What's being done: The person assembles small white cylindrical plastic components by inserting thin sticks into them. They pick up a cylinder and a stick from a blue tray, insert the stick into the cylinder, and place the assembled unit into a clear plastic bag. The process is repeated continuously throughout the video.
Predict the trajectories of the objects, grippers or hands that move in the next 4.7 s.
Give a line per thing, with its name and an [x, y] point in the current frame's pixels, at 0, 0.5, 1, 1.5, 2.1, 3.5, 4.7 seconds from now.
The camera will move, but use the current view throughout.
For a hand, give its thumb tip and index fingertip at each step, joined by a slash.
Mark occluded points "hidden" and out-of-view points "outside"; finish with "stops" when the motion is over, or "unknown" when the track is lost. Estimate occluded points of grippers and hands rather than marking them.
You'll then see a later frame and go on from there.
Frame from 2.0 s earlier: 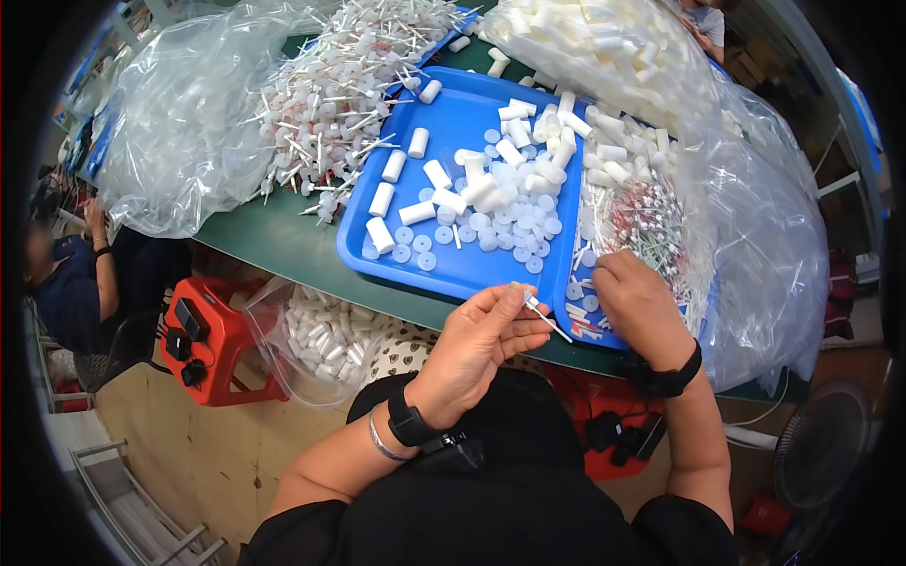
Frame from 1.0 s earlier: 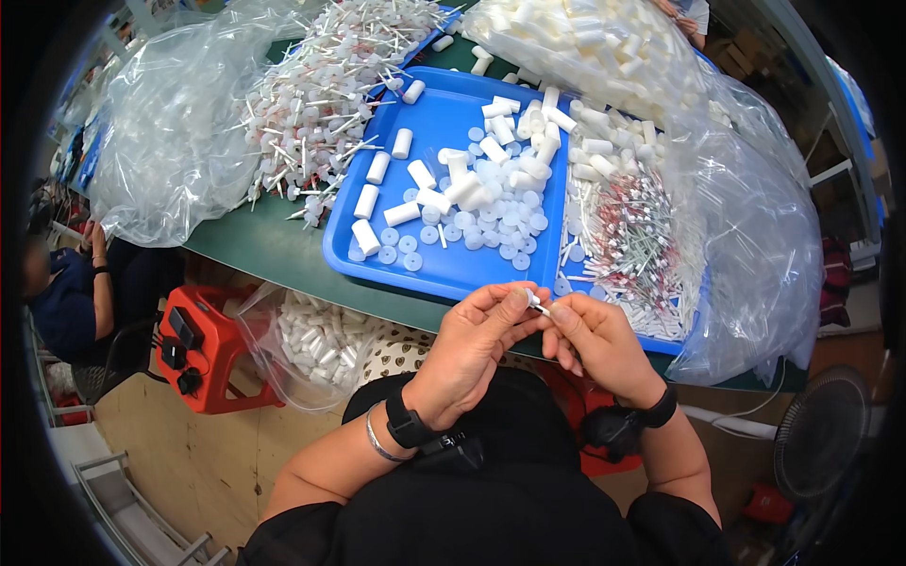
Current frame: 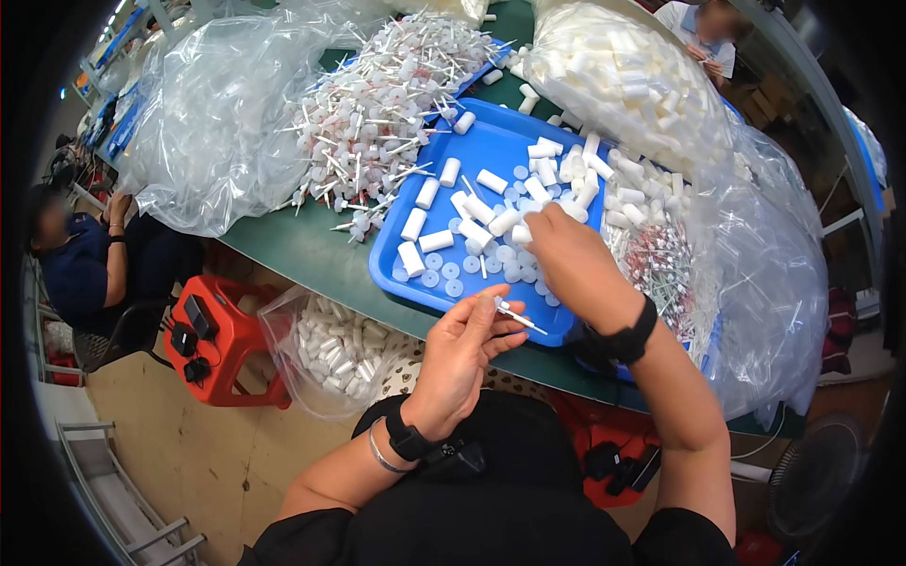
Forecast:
thin white stick with translucent cap: [517, 317] [559, 331] [523, 319] [496, 323] [507, 310] hidden hidden
white plastic cylinder: [522, 233] [547, 324] [517, 314] [491, 322] [497, 311] [533, 357] [443, 368]
left hand: [484, 296]/[506, 289] [525, 313]/[541, 306] [519, 319]/[519, 282] [495, 317]/[505, 307] [484, 292]/[506, 296] [524, 330]/[548, 309] [415, 313]/[439, 352]
right hand: [542, 248]/[538, 235] [551, 342]/[558, 328] [540, 314]/[541, 307] [478, 194]/[482, 187] [544, 334]/[543, 305] [526, 365]/[537, 344] [446, 400]/[456, 358]

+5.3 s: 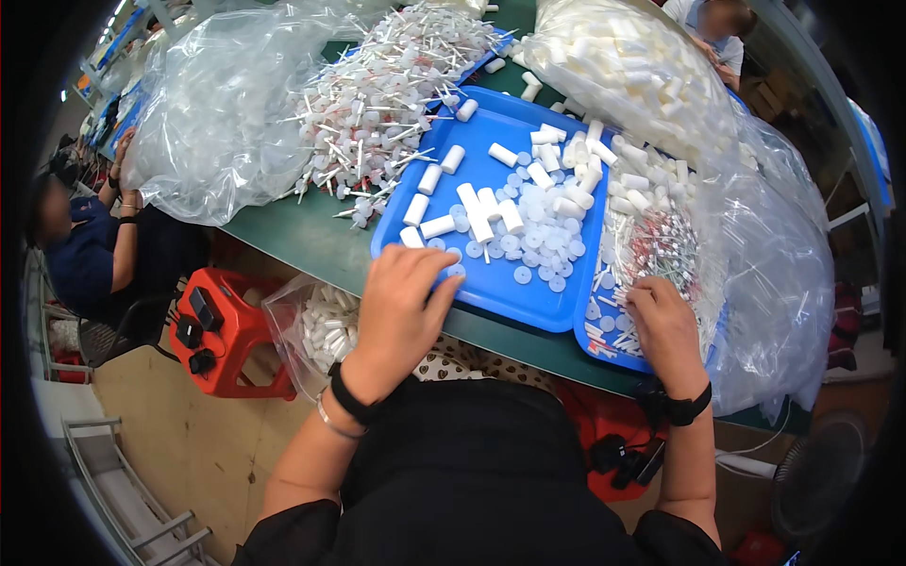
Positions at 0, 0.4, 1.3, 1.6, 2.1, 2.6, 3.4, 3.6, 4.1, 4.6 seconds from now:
translucent round cap: hidden hidden [547, 320] [545, 319] [548, 326] [557, 331] [450, 291] [447, 290] [445, 280] [479, 279]
thin stick with white head: hidden hidden [581, 339] [579, 343] [586, 325] [572, 334] [478, 306] [475, 308] [472, 296] [508, 296]
left hand: [446, 281]/[444, 260] [475, 259]/[482, 234] [536, 317]/[554, 301] [533, 317]/[550, 301] [536, 323]/[552, 311] [546, 329]/[563, 322] [432, 286]/[459, 275] [429, 286]/[458, 274] [426, 275]/[455, 259] [460, 274]/[484, 259]
right hand: [639, 309]/[637, 300] [645, 299]/[648, 278] [591, 345]/[602, 347] [590, 348]/[601, 349] [596, 333]/[605, 334] [578, 346]/[587, 344] [497, 264]/[495, 260] [492, 263]/[495, 260] [514, 293]/[513, 286] [549, 321]/[550, 308]

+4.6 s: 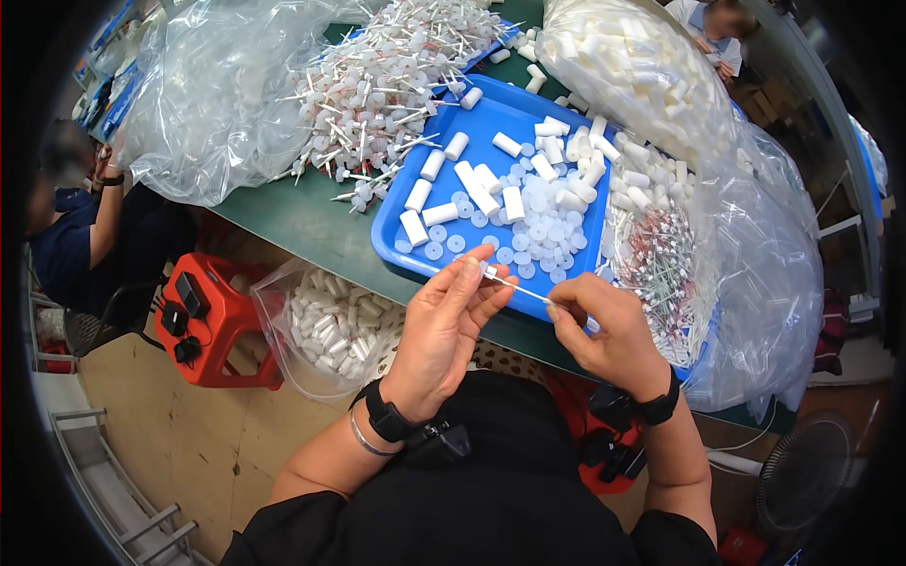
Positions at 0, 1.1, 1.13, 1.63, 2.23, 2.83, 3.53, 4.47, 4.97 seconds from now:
white plastic cylinder: [572, 202] hidden hidden [561, 317] [561, 334] [559, 341] [558, 323] [549, 333] [536, 333]
translucent round cap: [486, 269] [504, 292] [503, 289] [530, 312] [545, 321] [545, 324] [534, 315] [529, 328] hidden
thin stick with white head: [515, 287] [523, 320] [522, 317] [542, 347] [559, 352] [576, 356] [580, 331] hidden hidden
left hand: [468, 262]/[490, 249] [489, 283]/[514, 279] [487, 281]/[513, 277] [523, 307]/[542, 302] [541, 323]/[555, 310] [561, 322]/[564, 327] [558, 306]/[564, 311] [535, 299]/[568, 288] [531, 298]/[566, 280]
right hand: [555, 313]/[556, 301] [576, 205]/[574, 201] [575, 205]/[575, 203] [566, 327]/[559, 313] [570, 347]/[579, 332] [705, 314]/[711, 306] [588, 354]/[598, 325] [541, 344]/[551, 316] [532, 338]/[538, 319]

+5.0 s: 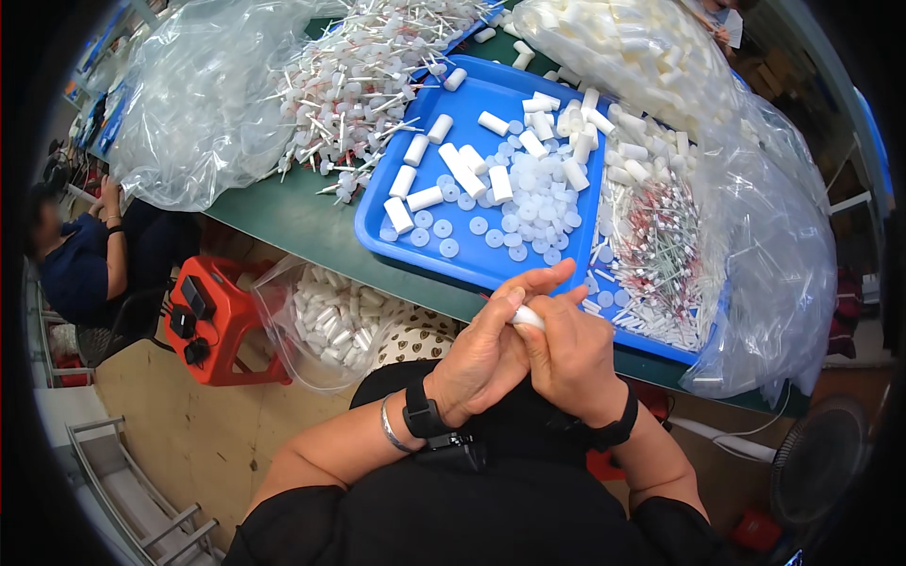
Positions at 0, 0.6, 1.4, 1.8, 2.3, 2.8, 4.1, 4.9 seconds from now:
white plastic cylinder: [528, 318] [522, 307] [519, 308] [500, 321] hidden hidden hidden hidden
left hand: [518, 281]/[558, 261] [497, 274]/[538, 258] [490, 277]/[535, 255] [481, 283]/[524, 273] [325, 304]/[328, 285] [511, 253]/[513, 239] [540, 292]/[554, 299] [531, 291]/[548, 293]
right hand: [523, 324]/[529, 304] [518, 318]/[526, 290] [509, 320]/[515, 297] [493, 328]/[491, 309] [610, 279]/[612, 265] [636, 265]/[638, 258] [584, 320]/[591, 319] [613, 278]/[614, 279]

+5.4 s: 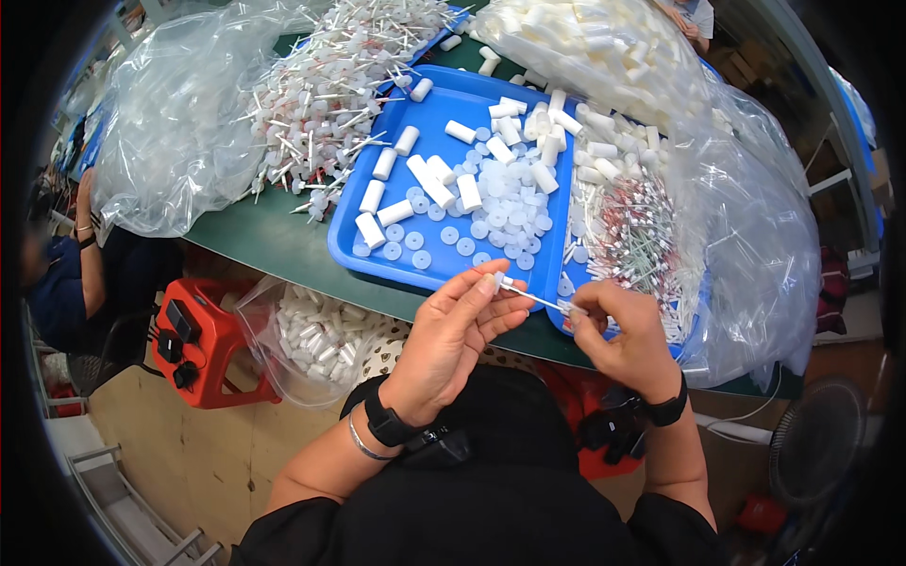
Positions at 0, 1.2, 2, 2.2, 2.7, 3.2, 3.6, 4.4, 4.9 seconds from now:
white plastic cylinder: [469, 192] [467, 189] [524, 312] [534, 335] [533, 339] [534, 341] [532, 317] [515, 337] [504, 331]
translucent round cap: [500, 280] [432, 268] [503, 306] [505, 319] [520, 324] [508, 327] [505, 309] hidden hidden
thin stick with white head: [532, 297] [459, 288] [514, 338] [515, 355] [530, 355] [544, 356] [549, 327] hidden hidden
left hand: [486, 279]/[505, 264] [412, 263]/[443, 254] [495, 308]/[509, 299] [497, 311]/[512, 314] [515, 331]/[522, 305] [529, 323]/[534, 327] [527, 297]/[536, 308] [534, 342]/[552, 295] [491, 296]/[527, 275]
right hand: [578, 314]/[580, 307] [471, 206]/[484, 193] [525, 311]/[507, 311] [533, 322]/[516, 326] [541, 341]/[540, 322] [703, 290]/[698, 281] [632, 333]/[634, 300] [520, 353]/[520, 325] [500, 337]/[508, 313]

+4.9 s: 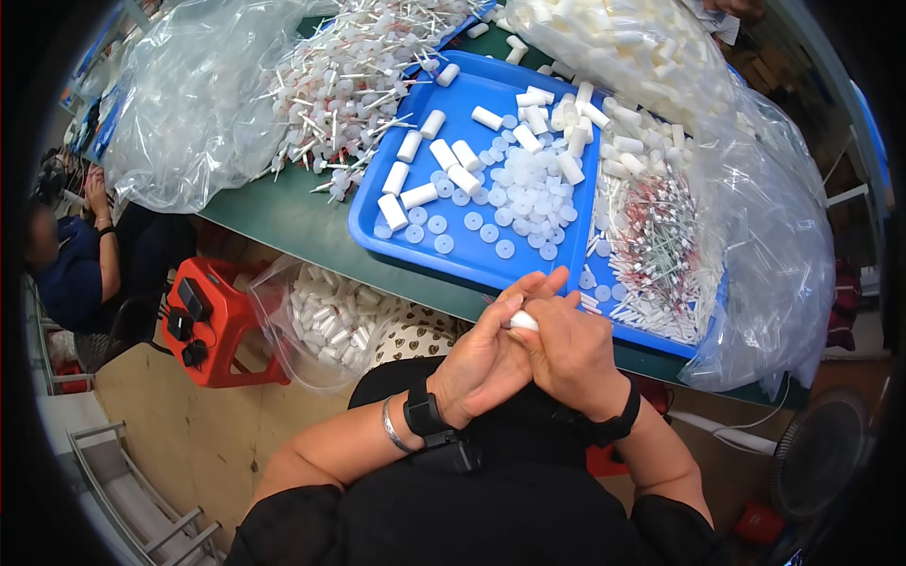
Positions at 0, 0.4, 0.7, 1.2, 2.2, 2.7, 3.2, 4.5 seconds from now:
white plastic cylinder: [524, 321] [524, 308] [510, 306] [511, 305] hidden hidden hidden hidden
left hand: [512, 286]/[548, 267] [494, 276]/[542, 259] [494, 275]/[536, 259] [477, 272]/[522, 261] [420, 265]/[417, 245] [473, 226]/[476, 206] [507, 279]/[536, 270] [509, 285]/[543, 287]
right hand: [518, 328]/[528, 303] [514, 318]/[521, 294] [504, 318]/[511, 290] [519, 303]/[499, 318] [650, 241]/[659, 239] [665, 265]/[667, 252] [586, 323]/[586, 312] [570, 326]/[574, 316]

